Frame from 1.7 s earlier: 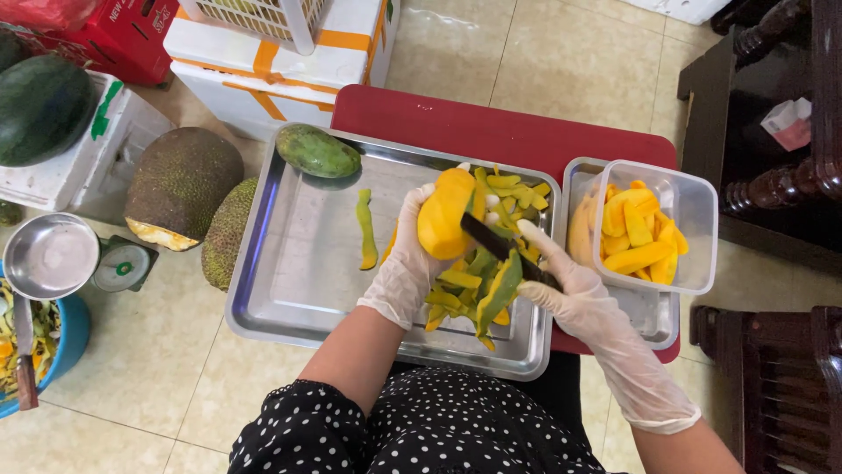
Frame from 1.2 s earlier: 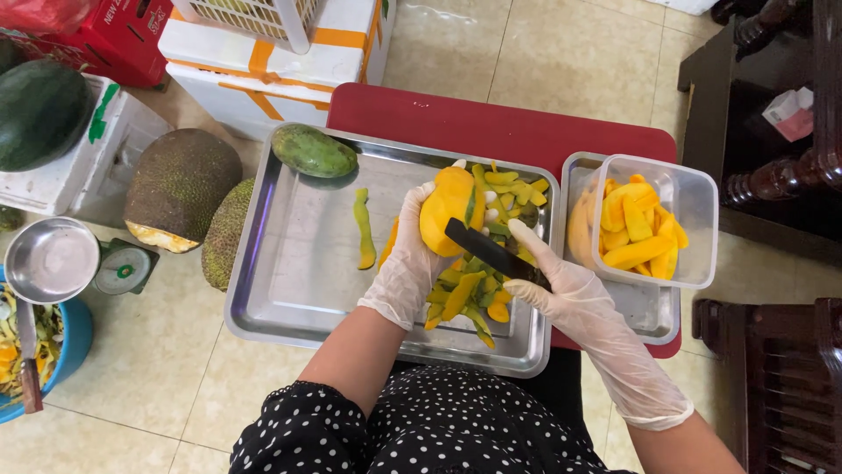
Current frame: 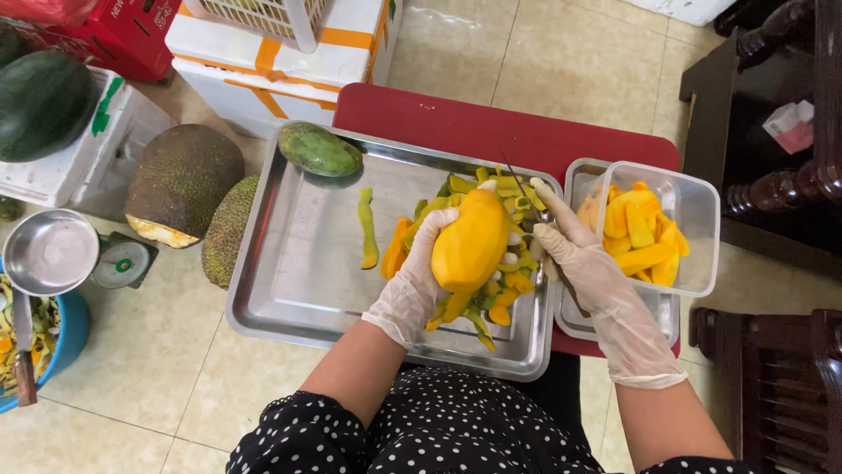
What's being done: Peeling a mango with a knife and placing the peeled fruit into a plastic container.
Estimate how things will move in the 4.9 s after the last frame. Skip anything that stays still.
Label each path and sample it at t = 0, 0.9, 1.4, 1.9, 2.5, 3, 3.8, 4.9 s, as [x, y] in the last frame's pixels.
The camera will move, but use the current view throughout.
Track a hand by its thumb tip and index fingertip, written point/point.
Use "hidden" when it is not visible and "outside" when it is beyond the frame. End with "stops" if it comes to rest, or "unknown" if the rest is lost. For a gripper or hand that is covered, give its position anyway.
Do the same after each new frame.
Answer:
black-bladed knife: [533, 208] [520, 253] [501, 296] [500, 297] [481, 272] [489, 292] [505, 286] [514, 281]
peeled mango: [470, 241] [456, 233] [465, 237] [476, 239] [485, 246] [477, 248] [474, 253] [476, 263]
left hand: [460, 204]/[484, 204] [442, 190]/[466, 194] [463, 193]/[471, 208] [480, 198]/[487, 208] [470, 201]/[484, 198] [476, 186]/[496, 193] [475, 183]/[494, 189] [478, 194]/[500, 200]
right hand: [536, 226]/[537, 186] [533, 289]/[536, 217] [508, 326]/[508, 247] [511, 321]/[511, 249] [495, 299]/[506, 220] [497, 317]/[519, 230] [487, 301]/[506, 218] [489, 294]/[504, 227]

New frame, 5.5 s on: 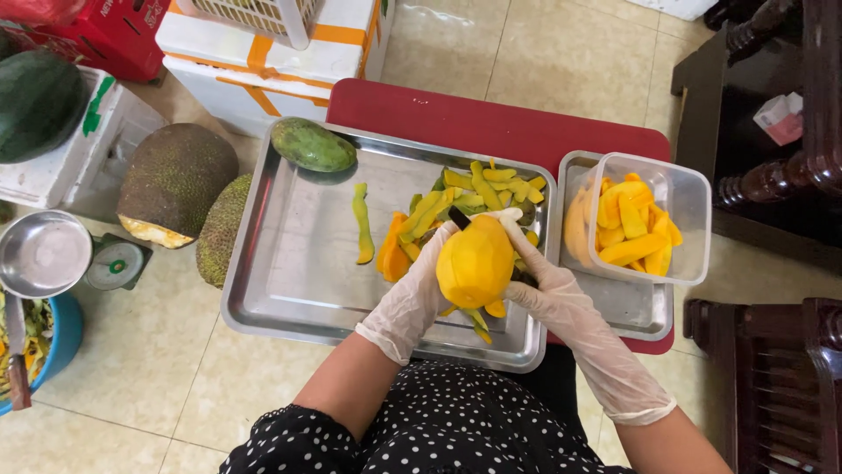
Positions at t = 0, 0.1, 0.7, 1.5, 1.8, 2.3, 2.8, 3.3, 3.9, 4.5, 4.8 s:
black-bladed knife: [513, 267] [515, 267] [520, 262] [502, 239] [529, 266] [530, 248] [529, 280] [547, 303] [502, 303] [502, 291] [505, 288]
peeled mango: [475, 263] [474, 261] [479, 261] [495, 289] [488, 287] [458, 297] [456, 290] [430, 272] [445, 214] [464, 217] [479, 223]
mango cheek slice: hidden hidden hidden hidden hidden [503, 281] [505, 250] [508, 234] [508, 234] [508, 234] hidden
left hand: [480, 198]/[503, 204] [481, 200]/[504, 206] [490, 211]/[514, 218] [500, 257]/[523, 270] [493, 255]/[512, 269] [469, 255]/[501, 280] [462, 266]/[484, 278] [415, 244]/[476, 226] [425, 170]/[471, 176] [459, 167]/[501, 189] [472, 184]/[515, 205]
right hand: [493, 277]/[506, 215] [494, 277]/[507, 214] [503, 280]/[516, 222] [521, 290]/[535, 228] [517, 290]/[530, 230] [527, 297]/[535, 239] [516, 295]/[523, 249] [551, 341]/[548, 281] [527, 343]/[528, 272] [530, 323]/[527, 279] [534, 318]/[538, 282]

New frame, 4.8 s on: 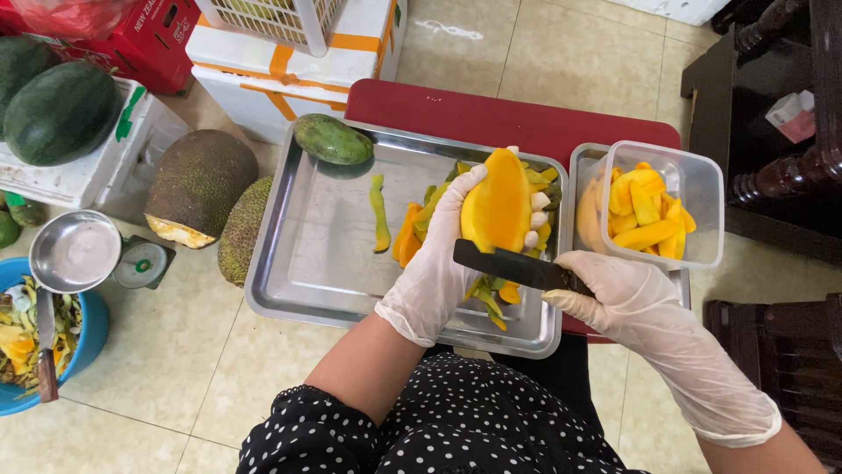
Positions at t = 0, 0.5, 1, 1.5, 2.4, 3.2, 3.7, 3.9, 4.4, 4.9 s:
black-bladed knife: [522, 270] [513, 253] [515, 257] [523, 256] [518, 244] [520, 231] [529, 219] [536, 219] [546, 215] [575, 197]
peeled mango: [496, 203] [503, 206] [509, 196] [497, 192] [497, 202] [501, 216] [508, 220] [512, 222] [516, 224] [519, 239]
left hand: [489, 164]/[531, 185] [498, 174]/[532, 187] [493, 168]/[518, 123] [488, 150]/[509, 115] [475, 158]/[527, 156] [497, 172]/[519, 174] [513, 161]/[538, 168] [511, 179]/[530, 183] [512, 191]/[525, 197] [528, 198]/[545, 208]
right hand: [552, 297]/[554, 263] [534, 279]/[543, 251] [537, 286]/[544, 251] [531, 286]/[540, 215] [523, 264]/[531, 186] [529, 259]/[534, 192] [530, 244]/[538, 183] [539, 244]/[551, 185] [539, 238]/[557, 172] [568, 222]/[580, 176]

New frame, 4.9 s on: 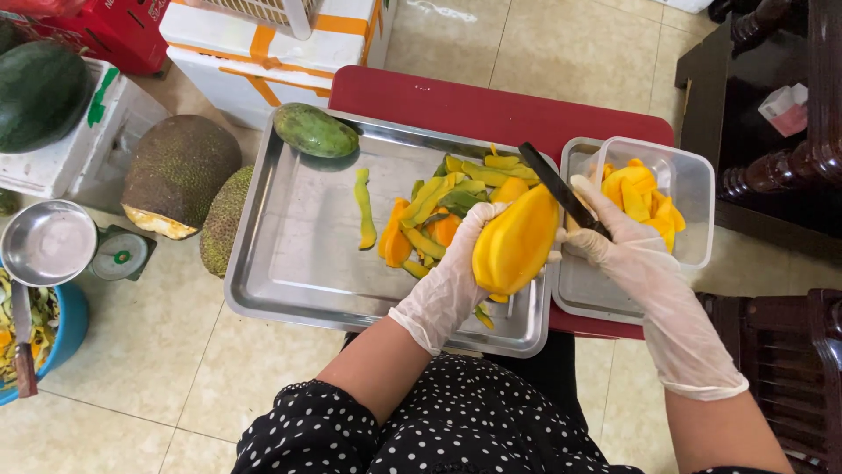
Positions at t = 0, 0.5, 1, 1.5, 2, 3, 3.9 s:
black-bladed knife: [568, 199] [521, 202] [522, 202] [537, 204] [652, 222] [566, 305] [543, 267]
peeled mango: [510, 242] [510, 235] [526, 250] [535, 245] [548, 227] [509, 201] [517, 190]
flat mango pit slab: [525, 237] [522, 235] [553, 228] [584, 221] [617, 214] hidden hidden
left hand: [520, 201]/[537, 210] [519, 181]/[530, 192] [528, 187]/[532, 190] [545, 189]/[539, 183] [539, 189]/[559, 195] [497, 168]/[495, 142] [494, 152]/[498, 137]
right hand: [560, 226]/[574, 177] [509, 253]/[549, 170] [525, 237]/[559, 152] [547, 246]/[580, 165] [617, 223]/[683, 151] [585, 338]/[591, 267] [553, 299]/[550, 243]

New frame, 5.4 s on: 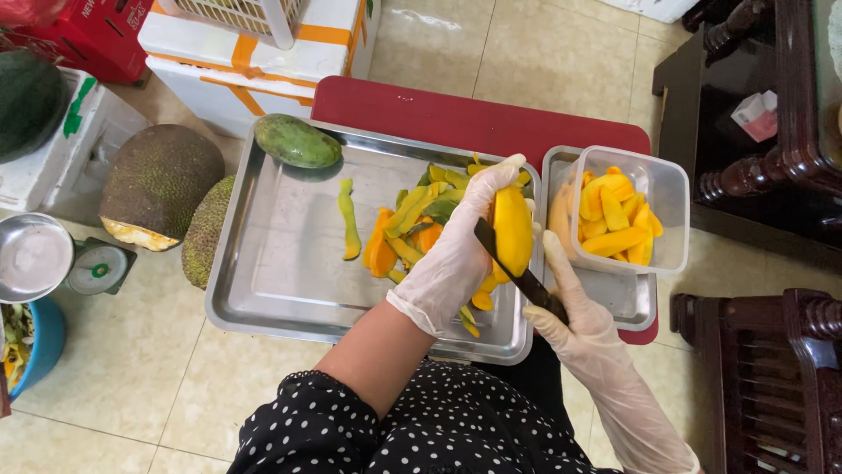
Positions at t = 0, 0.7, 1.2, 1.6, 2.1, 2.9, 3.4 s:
black-bladed knife: [522, 276] [527, 279] [506, 235] [500, 230] [506, 231] [496, 213] [498, 203]
peeled mango: [512, 230] [504, 245] [523, 254] [515, 251] [517, 252] [508, 256] [507, 240]
left hand: [517, 168]/[510, 168] [515, 181]/[527, 205] [500, 189]/[515, 194] [503, 194]/[519, 198] [488, 188]/[514, 196] [501, 249]/[522, 187] [517, 239]/[536, 173]
right hand: [531, 309]/[555, 243] [530, 305]/[551, 242] [511, 300]/[540, 218] [497, 290]/[533, 217] [494, 267]/[525, 195] [500, 267]/[528, 194] [523, 271]/[543, 193]

